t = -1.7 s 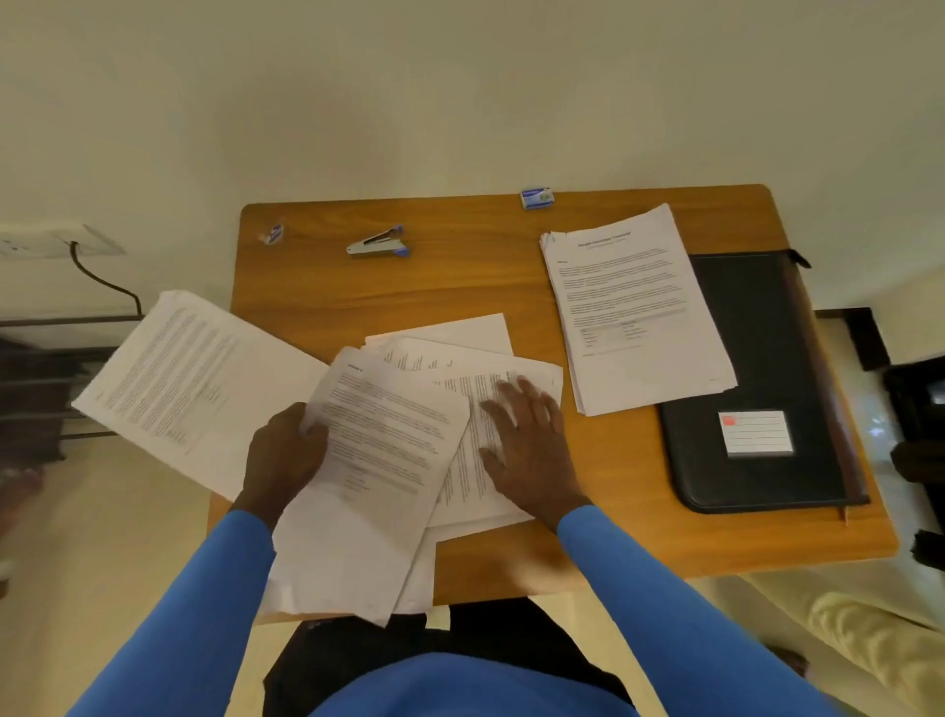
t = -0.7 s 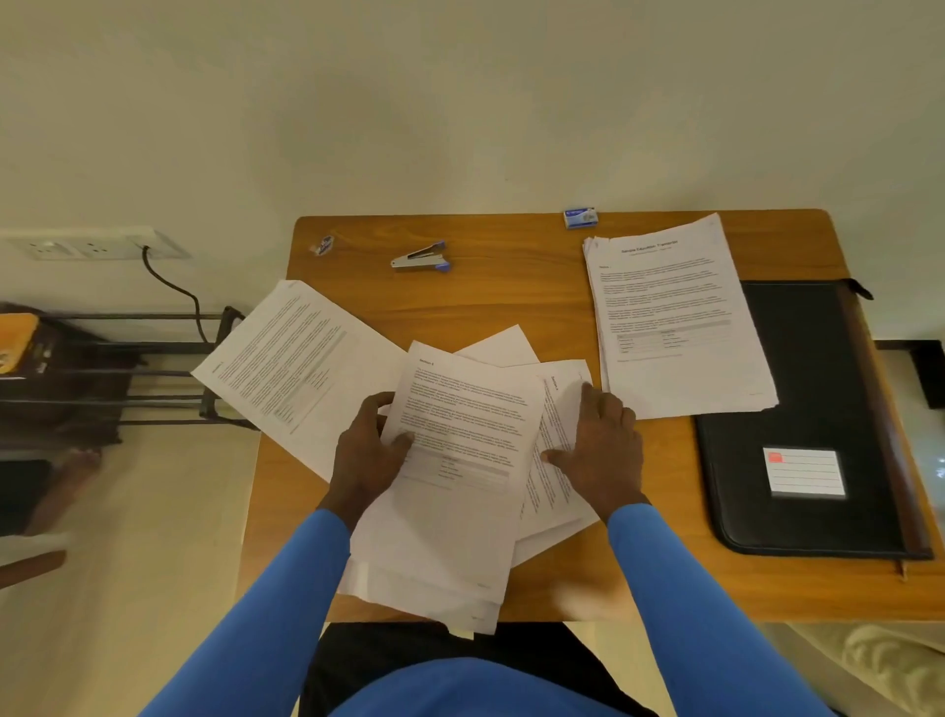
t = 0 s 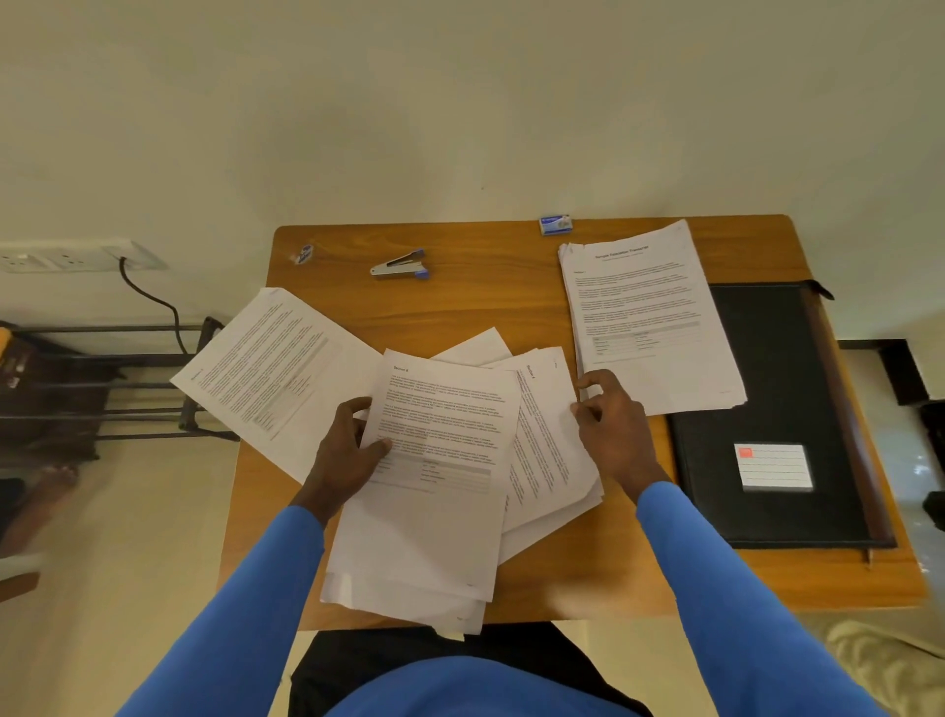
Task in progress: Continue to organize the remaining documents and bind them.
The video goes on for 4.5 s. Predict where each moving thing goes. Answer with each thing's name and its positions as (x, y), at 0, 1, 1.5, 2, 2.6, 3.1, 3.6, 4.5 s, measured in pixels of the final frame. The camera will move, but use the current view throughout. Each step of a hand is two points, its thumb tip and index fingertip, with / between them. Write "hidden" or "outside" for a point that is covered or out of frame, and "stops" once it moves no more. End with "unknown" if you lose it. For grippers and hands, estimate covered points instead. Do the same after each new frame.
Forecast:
stack of printed pages: (433, 473) (430, 457) (410, 473) (417, 485) (430, 446) (448, 471) (456, 478) (448, 522)
printed paper sheet: (543, 441) (622, 415) (445, 476) (429, 486) (437, 447) (463, 474) (468, 482) hidden
printed paper sheet: (281, 378) (281, 378) (281, 378) (281, 378) (281, 378) (291, 386) (275, 353) (448, 396)
left hand: (390, 439)/(373, 404) (383, 435)/(376, 409) (395, 433)/(384, 428) (386, 432)/(385, 415) (375, 424)/(382, 406) (277, 428)/(214, 440) (202, 379)/(201, 374) (387, 451)/(388, 452)
right hand: (569, 406)/(579, 386) (725, 284)/(701, 293) (496, 367)/(492, 359) (466, 374)/(455, 366) (472, 389)/(506, 366) (492, 426)/(504, 409) (527, 428)/(529, 416) (512, 479)/(504, 478)

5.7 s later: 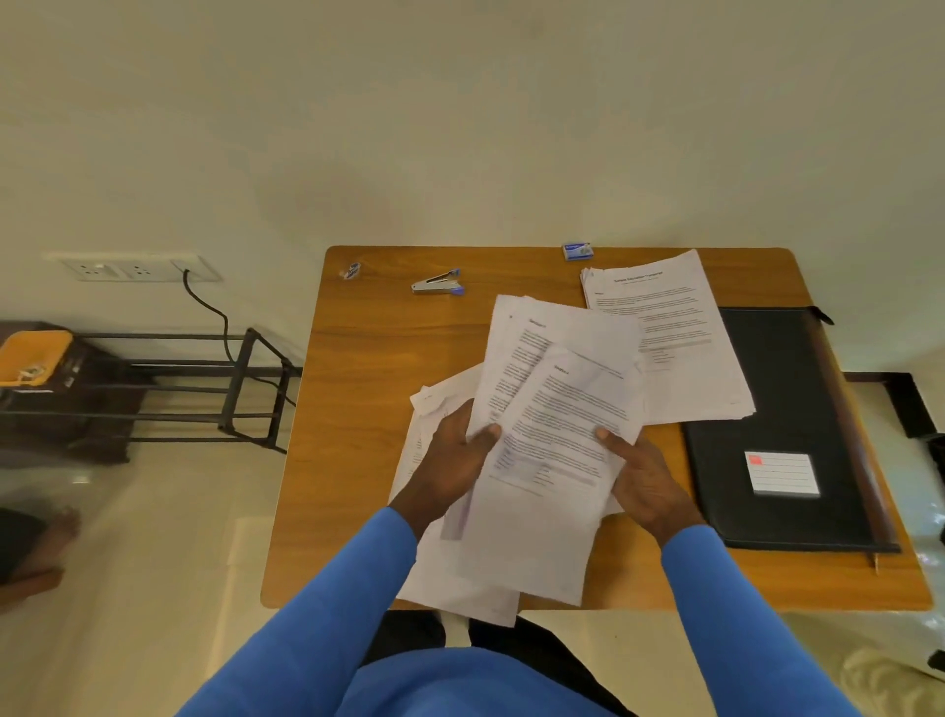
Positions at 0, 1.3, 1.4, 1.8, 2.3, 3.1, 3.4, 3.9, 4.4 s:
stack of printed pages: (543, 451) (579, 444) (583, 445) (583, 465) (590, 461) (571, 444) stops
printed paper sheet: (440, 436) (463, 436) (469, 402) (538, 350) (596, 454) (579, 441) stops
printed paper sheet: hidden (509, 364) (509, 364) (509, 364) (509, 364) (482, 418) (458, 407) (431, 375) (452, 333)
left hand: (499, 426)/(509, 402) (418, 398)/(415, 397) (410, 362)/(411, 355) (510, 218)/(489, 233) (619, 379)/(629, 371) (457, 409)/(434, 402) (408, 370)/(401, 374) (336, 362)/(333, 349) (469, 416)/(452, 418)
right hand: (593, 435)/(591, 419) (631, 436)/(640, 427) (630, 435)/(637, 426) (628, 422)/(630, 424) (639, 415)/(626, 421) (635, 431)/(633, 426) stops

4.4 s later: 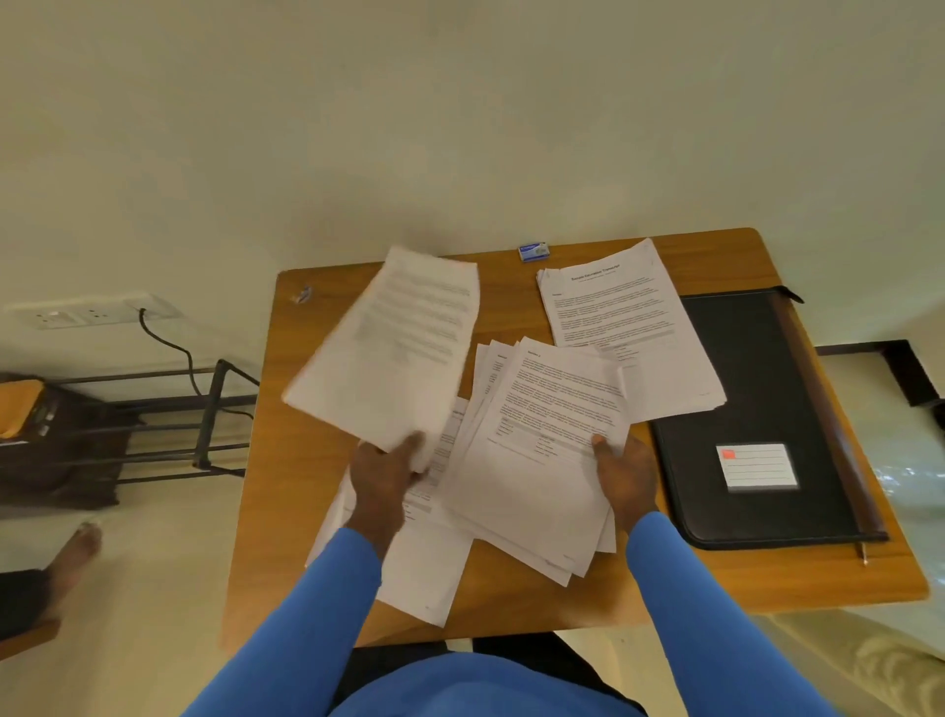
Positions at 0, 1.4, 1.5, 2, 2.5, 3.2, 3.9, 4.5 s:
stack of printed pages: (537, 455) (559, 461) (560, 459) (547, 448) (542, 445) (574, 441) (548, 444) (543, 451)
printed paper sheet: (396, 352) (476, 395) (477, 392) (414, 361) (418, 340) (433, 345) hidden hidden
left hand: (421, 436)/(405, 440) (419, 419)/(386, 407) (420, 420)/(394, 414) (353, 392)/(362, 392) (358, 385)/(351, 374) (359, 380)/(354, 375) (472, 451)/(465, 429) (505, 482)/(509, 438)
right hand: (598, 435)/(599, 432) (605, 438)/(607, 426) (605, 435)/(605, 425) (608, 433)/(606, 425) (610, 436)/(618, 423) (639, 454)/(632, 445) (586, 459)/(637, 431) (531, 435)/(531, 432)

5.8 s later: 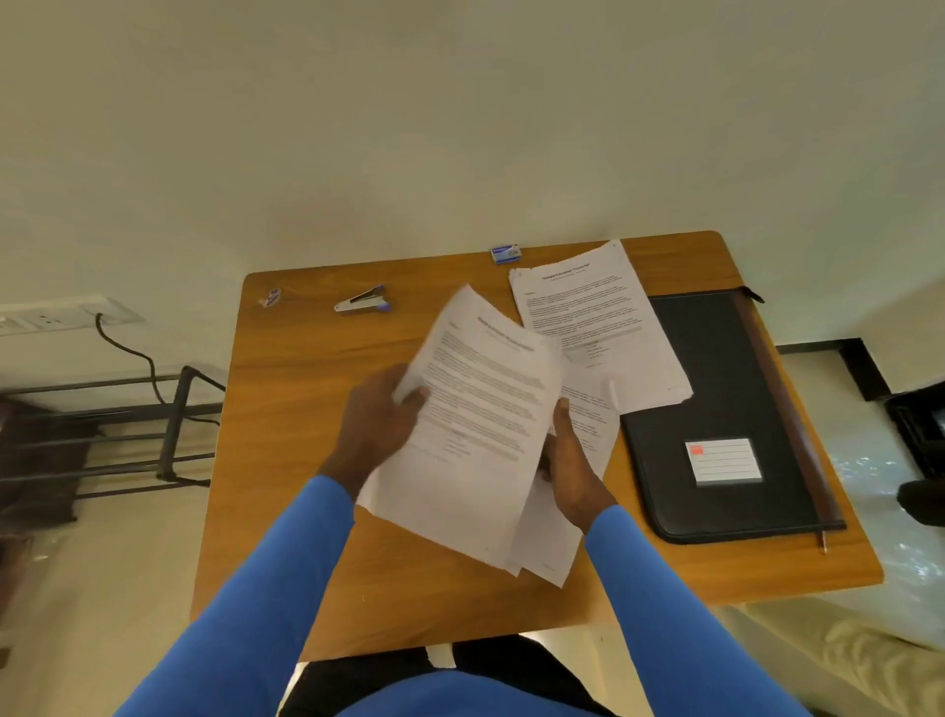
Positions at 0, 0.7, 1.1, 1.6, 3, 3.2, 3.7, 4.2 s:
stack of printed pages: (539, 466) (516, 454) stops
printed paper sheet: (465, 429) (547, 468) (540, 460) (544, 474) stops
left hand: (422, 387)/(424, 380) (516, 473)/(509, 425) (482, 462)/(474, 441) (477, 446)/(459, 426) (497, 446)/(497, 429) (528, 473)/(525, 441) (454, 439)/(437, 411) (462, 433)/(457, 418)
right hand: (558, 399)/(515, 422) (530, 422)/(519, 438) (514, 415)/(506, 435) (519, 445)/(514, 441) (533, 413)/(515, 421) (531, 412)/(518, 421) (529, 437)/(532, 437) (526, 438)/(528, 437)

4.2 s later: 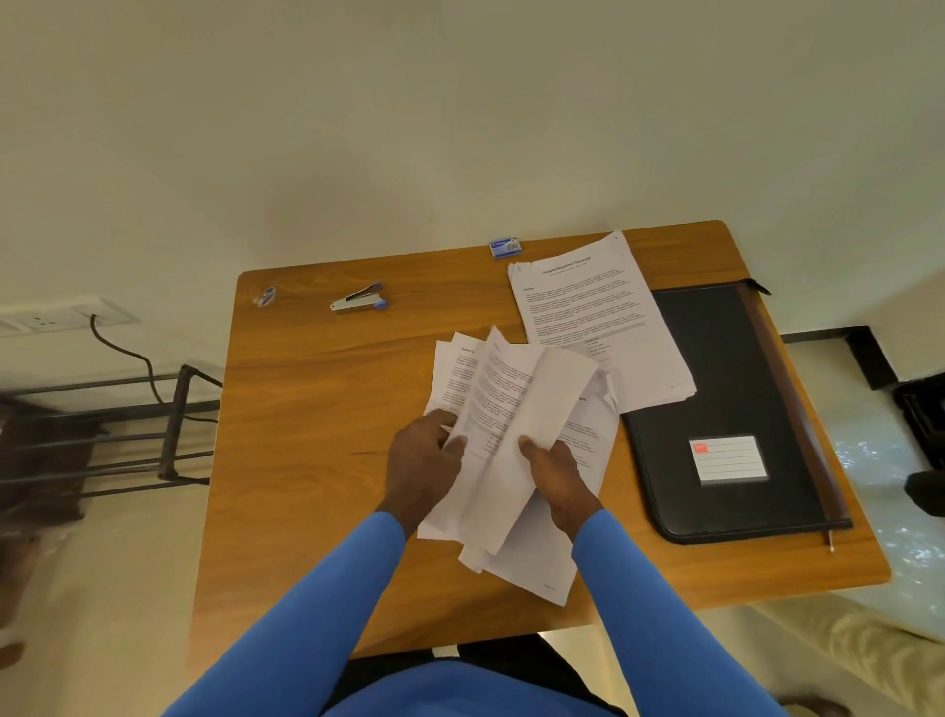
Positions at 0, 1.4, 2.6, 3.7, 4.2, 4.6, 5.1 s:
stack of printed pages: (517, 463) (518, 464) (460, 429) (440, 396) (391, 407) (372, 403) (380, 383)
printed paper sheet: (546, 480) (523, 470) (473, 438) hidden hidden hidden hidden
left hand: (461, 434)/(455, 419) (453, 409)/(423, 413) (415, 459)/(407, 414) (381, 439)/(379, 403) (350, 402)/(345, 394) (280, 397)/(225, 341) (268, 391)/(271, 382)
right hand: (526, 440)/(529, 437) (547, 411)/(506, 436) (521, 430)/(520, 402) (494, 412)/(500, 374) (481, 381)/(536, 321) (447, 363)/(445, 347) (480, 365)/(469, 357)

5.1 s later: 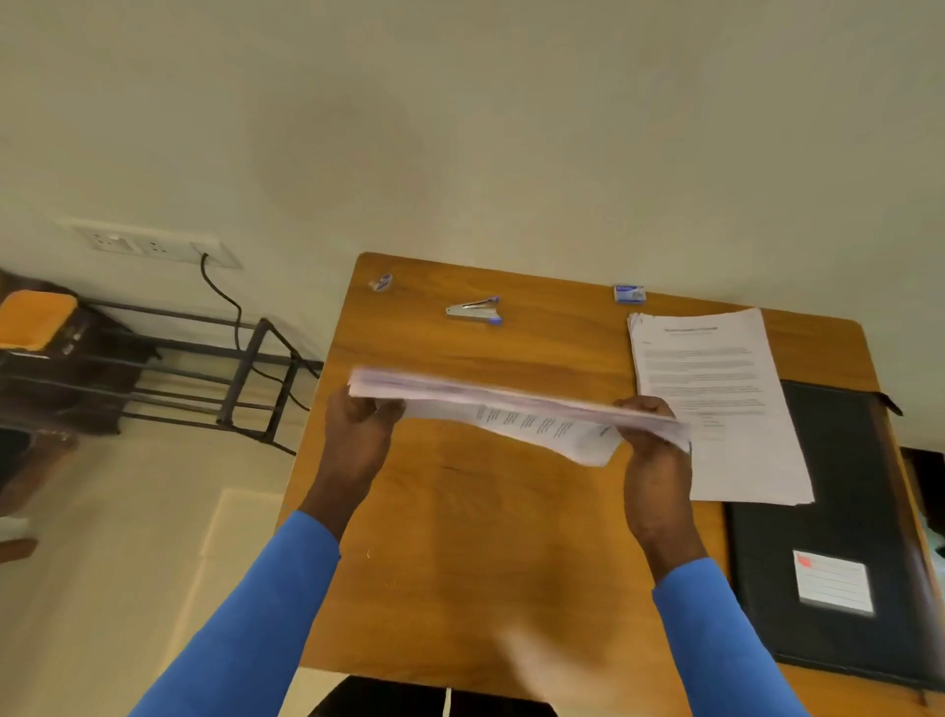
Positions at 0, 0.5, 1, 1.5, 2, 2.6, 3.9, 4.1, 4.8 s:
stack of printed pages: (517, 417) (496, 440) (476, 483) stops
small silver and blue stapler: (474, 310) (474, 310) (474, 310) (474, 310) (474, 310) (468, 334) (464, 373) (469, 378) (478, 384)
left hand: (404, 395)/(410, 388) (415, 443)/(414, 425) (467, 408)/(451, 371) (485, 385)/(480, 383) (475, 331)/(464, 300) (480, 357)/(473, 338) (476, 383)/(475, 381) (476, 383)/(483, 364) (487, 392)/(484, 390)
right hand: (619, 424)/(615, 415) (608, 414)/(611, 403) (544, 415)/(552, 416) (518, 401)/(525, 393) (513, 398)/(520, 401) (515, 398)/(521, 399) (515, 398)/(520, 396) (515, 398)/(521, 397) (499, 395)/(520, 396)

